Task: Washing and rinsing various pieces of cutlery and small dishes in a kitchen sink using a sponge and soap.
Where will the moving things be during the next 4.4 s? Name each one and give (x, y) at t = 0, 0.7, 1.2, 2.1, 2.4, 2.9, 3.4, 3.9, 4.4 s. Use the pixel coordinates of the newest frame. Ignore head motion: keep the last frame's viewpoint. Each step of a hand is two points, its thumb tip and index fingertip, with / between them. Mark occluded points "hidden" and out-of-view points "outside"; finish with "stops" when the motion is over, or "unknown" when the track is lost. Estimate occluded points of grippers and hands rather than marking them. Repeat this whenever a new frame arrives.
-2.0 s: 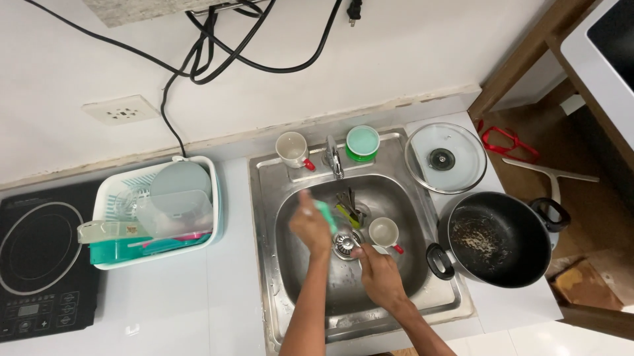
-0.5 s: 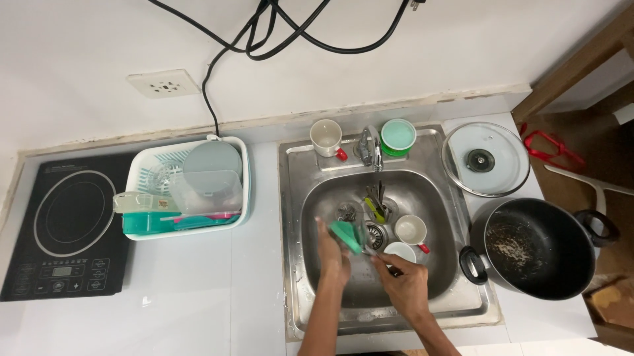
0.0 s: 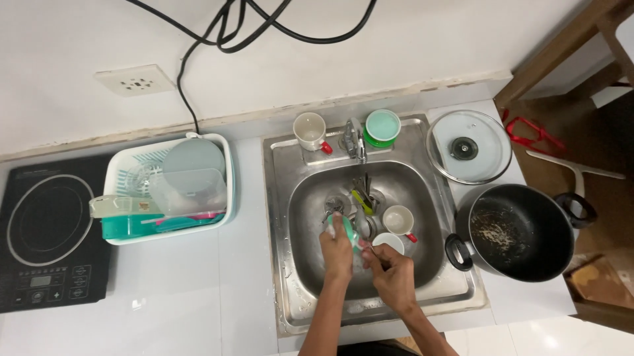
green sponge: (347, 229) (350, 227) (350, 232) (351, 237) (349, 235) (389, 247) (358, 261) (339, 255) (331, 224)
metal spoon: (361, 243) (366, 247) (367, 256) (370, 261) (366, 258) (402, 267) (395, 256) (394, 253) hidden
left hand: (337, 213)/(352, 228) (343, 208)/(353, 233) (353, 226)/(359, 224) (355, 234)/(349, 235) (354, 235)/(351, 250) (394, 250)/(381, 256) (363, 272)/(353, 277) (349, 260)/(341, 267) (335, 235)/(328, 216)
right hand: (366, 254)/(367, 263) (366, 249)/(376, 265) (368, 248)/(369, 265) (369, 268)/(365, 259) (366, 275)/(372, 279) (403, 282)/(405, 291) (404, 269)/(403, 279) (407, 266)/(410, 266) (359, 223)/(363, 230)

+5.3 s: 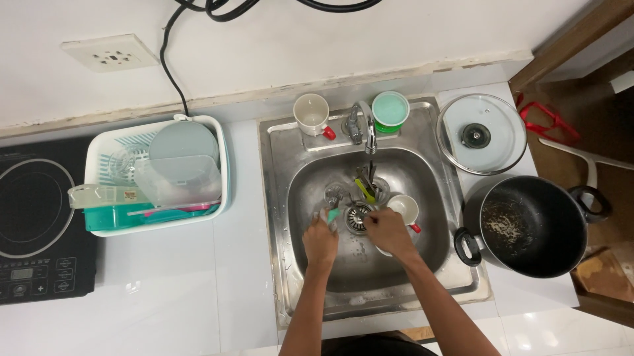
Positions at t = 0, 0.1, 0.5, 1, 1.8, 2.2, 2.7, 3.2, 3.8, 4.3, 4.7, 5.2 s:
green sponge: (333, 215) (327, 216) (361, 247) (373, 249) (356, 227) (365, 226) (402, 123) (404, 103) (358, 223) (353, 244) (309, 215) (356, 245)
pair of metal forks: (368, 213) (369, 217) (375, 239) (381, 247) (366, 250) (383, 253) (406, 240) (408, 247) (380, 252) (365, 253) (370, 255) (364, 253)
left hand: (333, 226)/(325, 210) (335, 227)/(318, 209) (364, 246)/(361, 240) (383, 241)/(387, 243) (332, 204)/(360, 214) (354, 201)/(361, 203) (390, 138)/(393, 119) (401, 115)/(397, 118) (344, 204)/(367, 213) (338, 226)/(348, 218) (295, 191)/(306, 192) (330, 224)/(349, 232)
right hand: (369, 221)/(368, 231) (379, 226)/(375, 236) (390, 255)/(386, 270) (392, 271)/(387, 279) (373, 266)/(380, 276) (396, 270)/(396, 285) (417, 265)/(408, 284) (416, 275)/(401, 275) (391, 274)/(396, 286) (370, 272)/(371, 257) (377, 275)/(366, 281) (371, 267)/(369, 263)

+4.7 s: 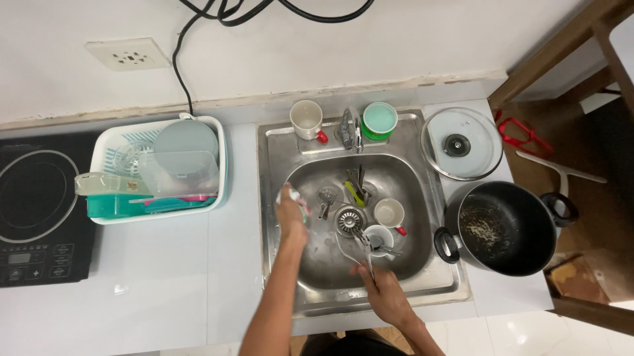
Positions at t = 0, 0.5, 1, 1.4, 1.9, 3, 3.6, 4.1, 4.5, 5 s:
green sponge: (300, 210) (344, 241) (322, 218) (348, 225) (338, 238) (335, 219) (328, 217) (349, 231) (338, 235) (341, 228)
pair of metal forks: (357, 249) (352, 250) (356, 240) (353, 250) (341, 238) (339, 211) (329, 205) (360, 204) (358, 196) (364, 193)
left hand: (288, 186)/(299, 188) (320, 221)/(338, 229) (310, 197)/(317, 187) (335, 199)/(360, 220) (322, 210)/(332, 215) (344, 205)/(357, 222) (334, 207)/(344, 209) (361, 222)/(370, 237) (349, 225)/(352, 247) (354, 212)/(365, 226)
right hand: (362, 267)/(352, 274) (358, 263)/(356, 260) (362, 253)/(359, 269) (355, 257)/(370, 273) (348, 256)/(348, 261) (353, 246)/(359, 261) (355, 259)/(347, 260) (358, 209)/(346, 216) (357, 200)/(362, 204) (366, 182)/(364, 194)

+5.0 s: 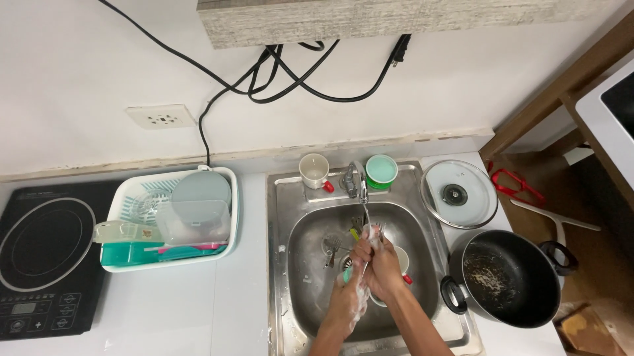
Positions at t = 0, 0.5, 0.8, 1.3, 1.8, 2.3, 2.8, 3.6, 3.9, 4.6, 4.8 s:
green sponge: (347, 275) (349, 290) (354, 295) (351, 292) (360, 306) (367, 315) (340, 307) (338, 312) (325, 289) (329, 269) (329, 270)
pair of metal forks: (369, 240) (363, 239) (366, 244) (373, 244) (387, 260) (408, 266) (395, 294) (385, 286) (392, 281) (408, 285) (408, 285)
left hand: (359, 259)/(370, 273) (360, 277)/(364, 285) (363, 287)/(365, 295) (361, 282)/(368, 289) (371, 297)/(374, 299) (372, 321)/(380, 315) (349, 309)/(352, 308) (349, 310)/(349, 311) (336, 290)/(322, 273) (334, 266)/(329, 260) (329, 275)/(326, 278)
right hand: (370, 230)/(369, 241) (362, 238)/(351, 264) (370, 236)/(362, 269) (369, 248)/(351, 269) (383, 258)/(373, 269) (397, 281)/(382, 281) (408, 318)/(409, 323) (396, 294)/(400, 303) (398, 287)/(406, 297) (367, 257)/(371, 256) (356, 256)/(355, 255)

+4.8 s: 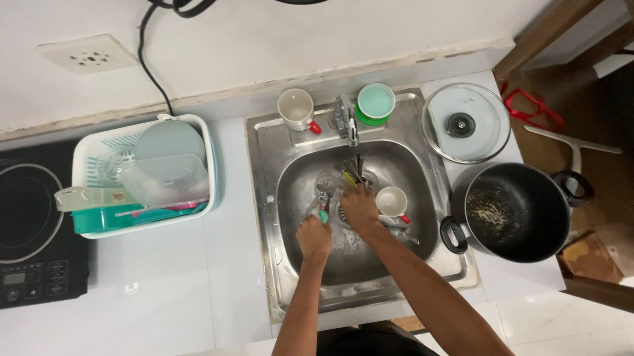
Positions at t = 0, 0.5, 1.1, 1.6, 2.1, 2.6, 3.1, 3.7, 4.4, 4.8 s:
green sponge: (323, 216) (317, 208) (313, 203) (335, 211) (343, 228) (334, 224) (322, 223) (328, 240) (336, 245) (322, 238)
metal tablespoon: hidden (356, 185) (378, 203) (346, 228) (346, 245) (345, 241) (338, 235) (337, 260) (350, 257) (338, 249)
left hand: (323, 221)/(320, 223) (316, 214)/(315, 215) (332, 198)/(305, 193) (344, 199)/(336, 214) (315, 195)/(349, 219) (347, 211)/(335, 215) (298, 198)/(329, 201) (315, 224)/(317, 221) (352, 233)/(347, 248) (310, 213)/(334, 221)
right hand: (348, 201)/(348, 200) (359, 193)/(359, 196) (393, 209)/(388, 204) (362, 249)/(356, 248) (347, 251)/(347, 255) (352, 254)/(355, 263) (352, 253)/(358, 270) (350, 266)/(352, 282) (371, 268)/(365, 270) (354, 261)/(356, 283)

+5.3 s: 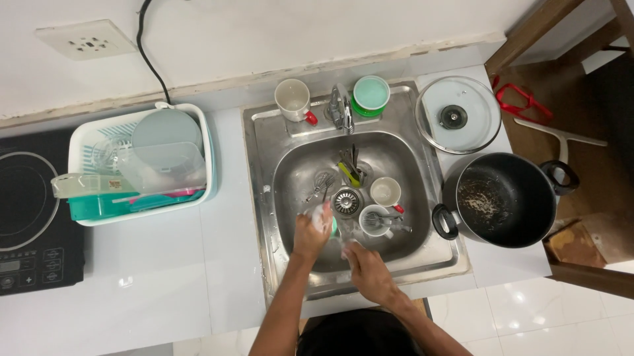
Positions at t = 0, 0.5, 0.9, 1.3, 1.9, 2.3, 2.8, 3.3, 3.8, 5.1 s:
green sponge: (331, 224) (322, 217) (323, 239) (333, 237) (352, 261) (343, 267) (345, 270) (329, 267) (326, 271) (326, 217)
metal tablespoon: (340, 237) (333, 237) (338, 236) (342, 244) (357, 211) (343, 211) (353, 200) (381, 221) (376, 214) hidden
left hand: (330, 212)/(330, 206) (306, 199)/(321, 217) (313, 206)/(330, 211) (323, 206)/(327, 203) (352, 230)/(354, 230) (337, 239)/(342, 241) (340, 236)/(345, 243) (325, 234)/(329, 238) (317, 239)/(320, 242) (332, 229)/(323, 214)
right hand: (347, 251)/(344, 256) (341, 249)/(338, 255) (347, 256)/(342, 261) (352, 254)/(348, 260) (349, 210)/(342, 227) (332, 209)/(315, 224) (347, 194)/(332, 210) (387, 242)/(384, 239) (380, 226)/(377, 227) (367, 215)/(362, 216)

